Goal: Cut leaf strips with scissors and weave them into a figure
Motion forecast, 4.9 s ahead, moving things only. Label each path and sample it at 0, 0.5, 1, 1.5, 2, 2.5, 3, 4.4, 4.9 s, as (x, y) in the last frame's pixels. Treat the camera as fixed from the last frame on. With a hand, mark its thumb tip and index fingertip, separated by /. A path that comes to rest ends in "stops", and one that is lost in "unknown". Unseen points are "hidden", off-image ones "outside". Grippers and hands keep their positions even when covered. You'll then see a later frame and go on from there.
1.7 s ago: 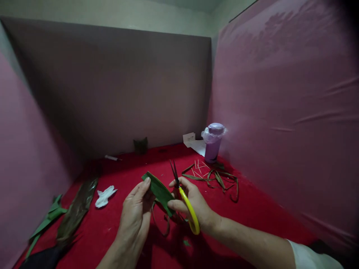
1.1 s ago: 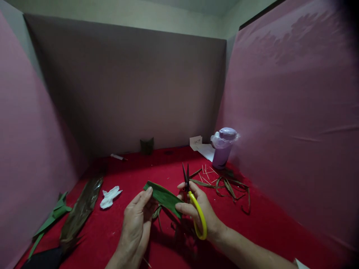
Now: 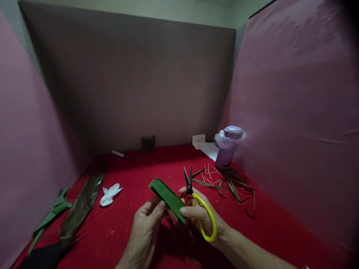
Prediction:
scissors with yellow and red handles: (195, 202) (194, 203) (194, 196) (198, 192) (203, 186) stops
green leaf strip: (169, 200) (168, 201) (176, 220) (180, 222) (186, 221) (182, 220) (181, 221) (179, 220) (161, 219)
left hand: (167, 201)/(169, 195) (168, 206)/(170, 203) (165, 202)/(163, 203) (163, 198)/(162, 205) (175, 206)/(175, 212) (176, 208)/(176, 216) (178, 211)/(176, 219) (182, 215)/(181, 209) (165, 202)/(164, 202)
right hand: (182, 212)/(183, 192) (180, 213)/(183, 194) (186, 193)/(189, 180) (200, 190)/(194, 186) (182, 202)/(187, 208) (183, 202)/(185, 210) (185, 209)/(187, 213) (182, 213)/(184, 218) (188, 203)/(190, 207)

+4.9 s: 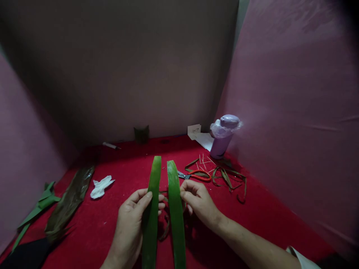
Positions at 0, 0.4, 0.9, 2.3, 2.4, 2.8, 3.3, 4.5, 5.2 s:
green leaf strip: (151, 211) (150, 210) (152, 213) (171, 212) (171, 215) (172, 224) (168, 235) (174, 235) (172, 235)
green leaf strip: (176, 211) (181, 211) (214, 192) (213, 185) stops
left hand: (157, 193)/(155, 194) (154, 193)/(153, 191) (156, 193)/(154, 193) (169, 202)/(170, 205) (169, 202)/(170, 207) (165, 199)/(167, 206) (165, 200)/(168, 200) (165, 201)/(164, 196) (165, 199)/(163, 194)
right hand: (181, 194)/(183, 198) (186, 185)/(187, 188) (206, 171)/(210, 176) (172, 197)/(174, 197) (171, 198)/(171, 198) (174, 200)/(166, 200) (175, 205)/(165, 205) (175, 206)/(165, 206) (175, 209)/(164, 208)

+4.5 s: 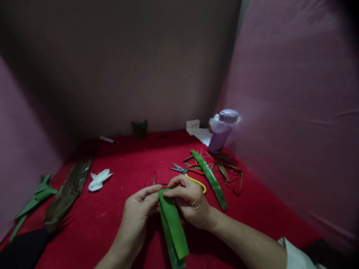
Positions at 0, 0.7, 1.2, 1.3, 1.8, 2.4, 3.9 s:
green leaf strip: (172, 224) (169, 224) (169, 222) (169, 221) (167, 219) (167, 219) (171, 220)
left hand: (163, 193)/(162, 188) (163, 190)/(161, 186) (160, 191)/(161, 185) (160, 190)/(160, 184) (164, 190)/(160, 185) (165, 192)/(161, 185) (168, 192)/(171, 188)
right hand: (173, 198)/(163, 197) (173, 200)/(162, 199) (174, 199)/(163, 199) (174, 200)/(163, 199) (173, 201)/(161, 203) (169, 188)/(172, 197) (172, 183)/(176, 192)

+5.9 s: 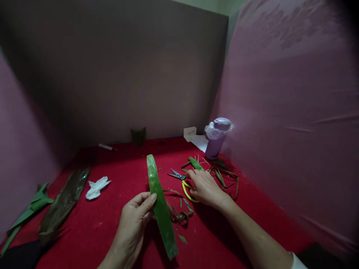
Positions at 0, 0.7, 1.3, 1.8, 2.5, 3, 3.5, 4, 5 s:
scissors with yellow and red handles: (186, 181) (188, 175) (192, 182) (182, 199) (183, 176) (189, 175) stops
green leaf strip: (160, 205) (161, 206) (157, 205) (141, 191) (160, 203) (171, 208) (169, 206) (167, 209) (168, 216)
left hand: (159, 195)/(158, 198) (160, 195)/(159, 199) (153, 191)/(152, 194) (138, 185)/(135, 185) (160, 195)/(159, 195) (169, 199)/(170, 206) (165, 195)/(173, 200) (169, 199)/(173, 208) (171, 202)/(174, 209)
right hand: (193, 186)/(189, 179) (188, 179)/(186, 163) (181, 185)/(180, 170) (171, 204)/(172, 194) (179, 181)/(176, 176) (172, 193)/(173, 196) (171, 194)/(174, 193) (170, 197)/(173, 195) (170, 192)/(175, 202)

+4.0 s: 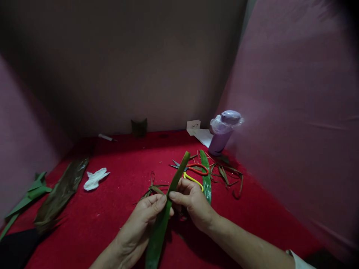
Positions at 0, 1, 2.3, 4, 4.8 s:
green leaf strip: (166, 207) (166, 214) (172, 202) (177, 201) (168, 218)
left hand: (168, 196)/(172, 206) (171, 200)/(173, 206) (175, 203)/(169, 211) (177, 206)/(170, 215) (174, 203)/(175, 214)
right hand: (169, 194)/(173, 192) (170, 189)/(174, 199) (178, 181)/(181, 187) (190, 166)/(182, 175) (176, 183)/(170, 193)

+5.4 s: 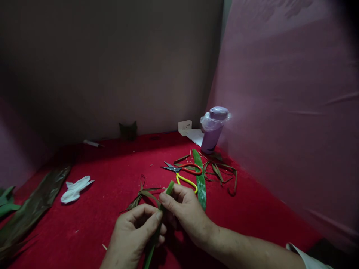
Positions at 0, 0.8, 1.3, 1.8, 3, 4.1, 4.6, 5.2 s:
scissors with yellow and red handles: (183, 173) (183, 173) (183, 173) (183, 173) (180, 180) (182, 225) (218, 178) (223, 184)
green leaf strip: (157, 222) (162, 225) (164, 226) (163, 222) (133, 206) (91, 182) (107, 187) (145, 210)
left hand: (165, 212)/(161, 221) (169, 215)/(168, 225) (171, 217)/(170, 227) (166, 208)/(171, 219) (124, 186)/(123, 201) (85, 176)/(83, 185) (106, 178)/(102, 186) (136, 190)/(135, 204)
right hand: (159, 193)/(165, 203) (167, 184)/(172, 197) (169, 181)/(175, 192) (159, 197)/(164, 203) (172, 187)/(172, 169) (176, 261)/(169, 227) (223, 178)/(224, 178) (195, 158)/(196, 155)

